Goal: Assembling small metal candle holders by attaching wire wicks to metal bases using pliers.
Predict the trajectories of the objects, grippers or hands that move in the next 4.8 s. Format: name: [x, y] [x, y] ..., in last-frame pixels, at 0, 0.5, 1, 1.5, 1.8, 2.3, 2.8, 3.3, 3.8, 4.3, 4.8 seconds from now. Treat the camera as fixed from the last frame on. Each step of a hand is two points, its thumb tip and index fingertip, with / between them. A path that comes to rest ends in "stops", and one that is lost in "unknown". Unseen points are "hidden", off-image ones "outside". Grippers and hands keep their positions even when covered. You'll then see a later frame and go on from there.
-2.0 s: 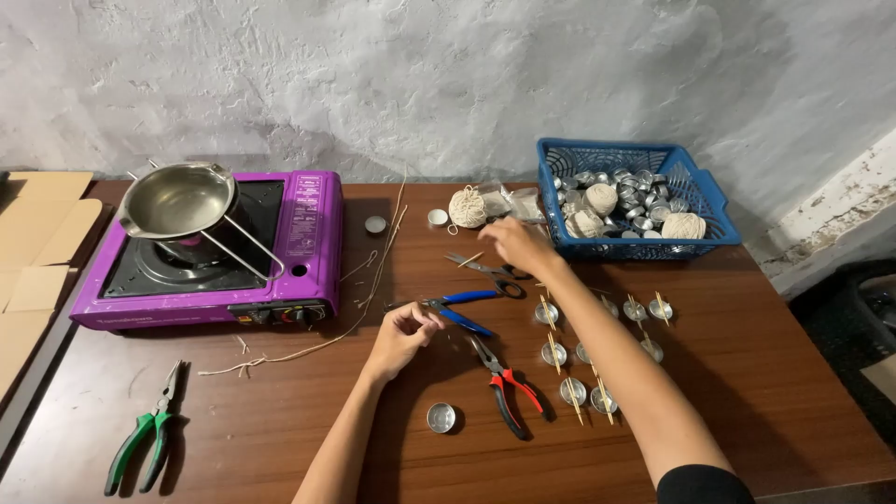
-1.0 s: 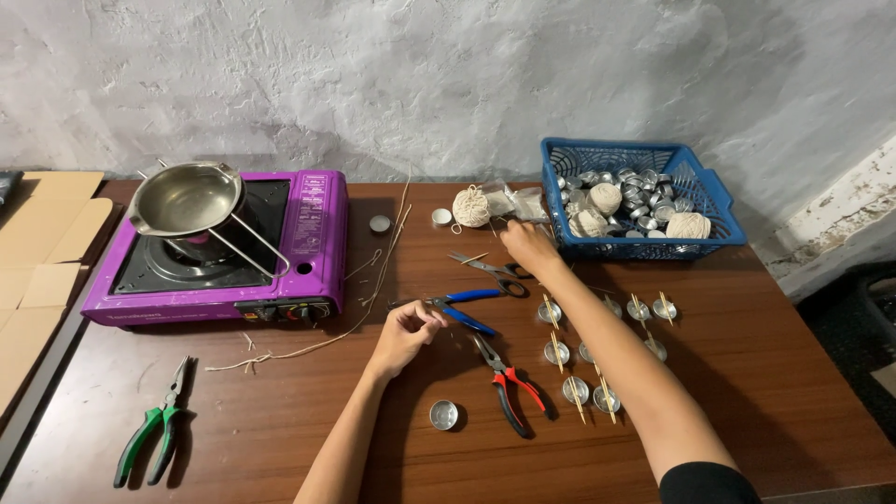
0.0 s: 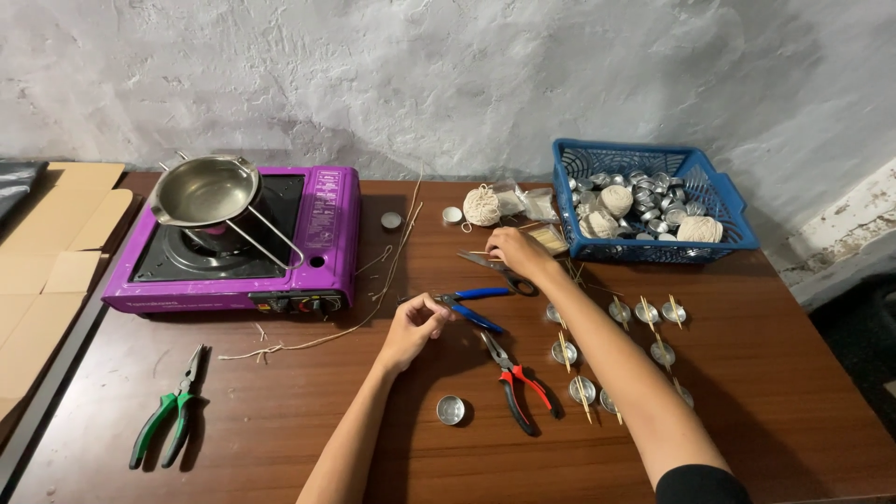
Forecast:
wooden toothpick: [480, 253] [492, 256] [494, 256] [493, 253] [492, 246] [483, 321] stops
left hand: [448, 312]/[444, 316] [448, 311]/[445, 313] [450, 312]/[446, 314] [449, 312]/[446, 313] [448, 312]/[447, 311] [480, 317]/[477, 312] [483, 320]/[477, 312] [482, 317]/[479, 308] [493, 324]/[496, 318] [487, 323]/[487, 320] [487, 319]/[489, 321]
right hand: [491, 254]/[490, 252] [500, 264]/[500, 257] [503, 262]/[499, 260] [505, 256]/[502, 258] [500, 255]/[501, 253] [483, 336]/[483, 325] [483, 327]/[482, 318] [492, 324]/[489, 315] [490, 325]/[486, 311] [490, 327]/[486, 315] [493, 327]/[484, 321]

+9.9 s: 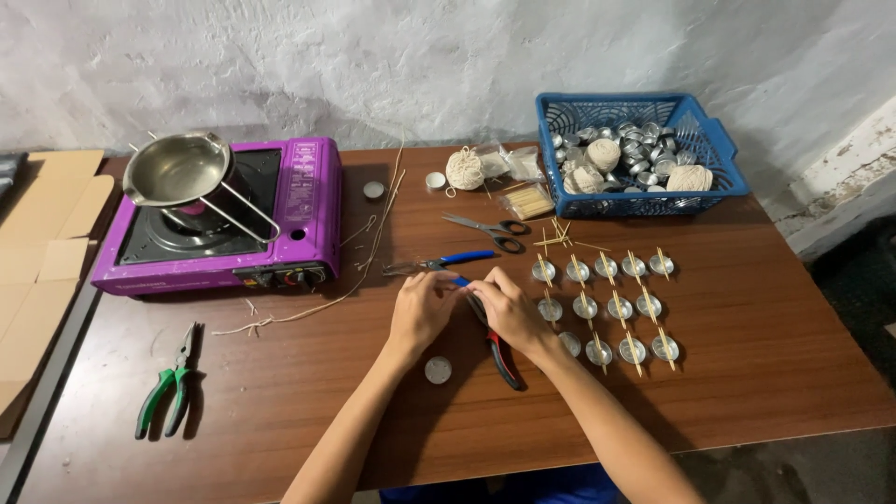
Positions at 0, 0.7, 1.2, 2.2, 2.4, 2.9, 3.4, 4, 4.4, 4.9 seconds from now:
left hand: [464, 291]/[458, 278] [465, 289]/[447, 274] [459, 292]/[427, 281] [471, 289]/[452, 266] [466, 288]/[447, 265] [469, 287]/[451, 272] [468, 282]/[457, 264] [460, 283]/[454, 264] [467, 293]/[455, 262] [466, 291]/[455, 274]

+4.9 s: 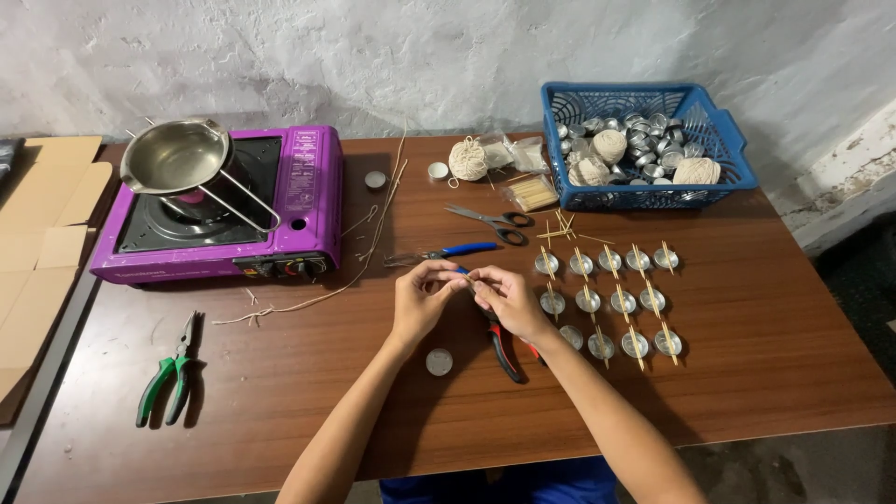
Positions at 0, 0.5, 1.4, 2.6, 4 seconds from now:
red and black pliers: [498, 328] [498, 328] [498, 328] [492, 311] [488, 297]
left hand: [469, 284]/[458, 266] [471, 278]/[466, 272] [459, 264]/[457, 258] [456, 278]/[437, 242] [462, 264]/[462, 266]
right hand: [474, 284]/[466, 280] [476, 279]/[468, 274] [465, 284]/[474, 271] [504, 334]/[509, 343] [490, 311]/[490, 317]

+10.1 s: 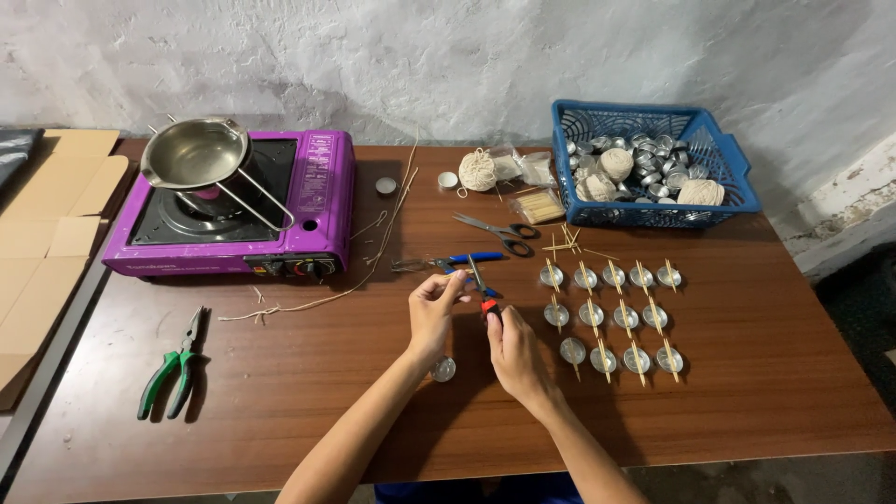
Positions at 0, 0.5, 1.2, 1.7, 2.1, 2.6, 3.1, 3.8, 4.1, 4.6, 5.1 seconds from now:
wooden toothpick: [468, 272] [470, 271] [468, 273] [457, 265] [465, 271] [483, 292] [478, 309] hidden hidden hidden hidden
red and black pliers: [489, 305] [490, 305] [489, 305] [496, 314] [488, 336] stops
short length of wick string: [395, 217] [395, 217] [395, 217] [395, 217] [395, 217] [395, 217] [395, 217] [388, 242] [400, 272] [401, 280] [402, 270]
left hand: [465, 270]/[465, 280] [466, 271]/[466, 281] [467, 271]/[467, 281] [451, 261]/[451, 269] [462, 271]/[461, 278] [485, 293]/[480, 290] [376, 266]/[375, 254] [375, 265]/[369, 265] [374, 282]/[378, 279] [438, 293]/[440, 254] [427, 276]/[426, 266]
right hand: [490, 317]/[492, 328] [485, 315]/[484, 325] [489, 317]/[489, 323] [496, 328]/[504, 337] [481, 352]/[498, 343] [488, 300]/[487, 292] [487, 314]/[486, 308] [485, 305]/[490, 288] [470, 242]/[453, 249] [442, 265]/[437, 254] [511, 254]/[510, 239]

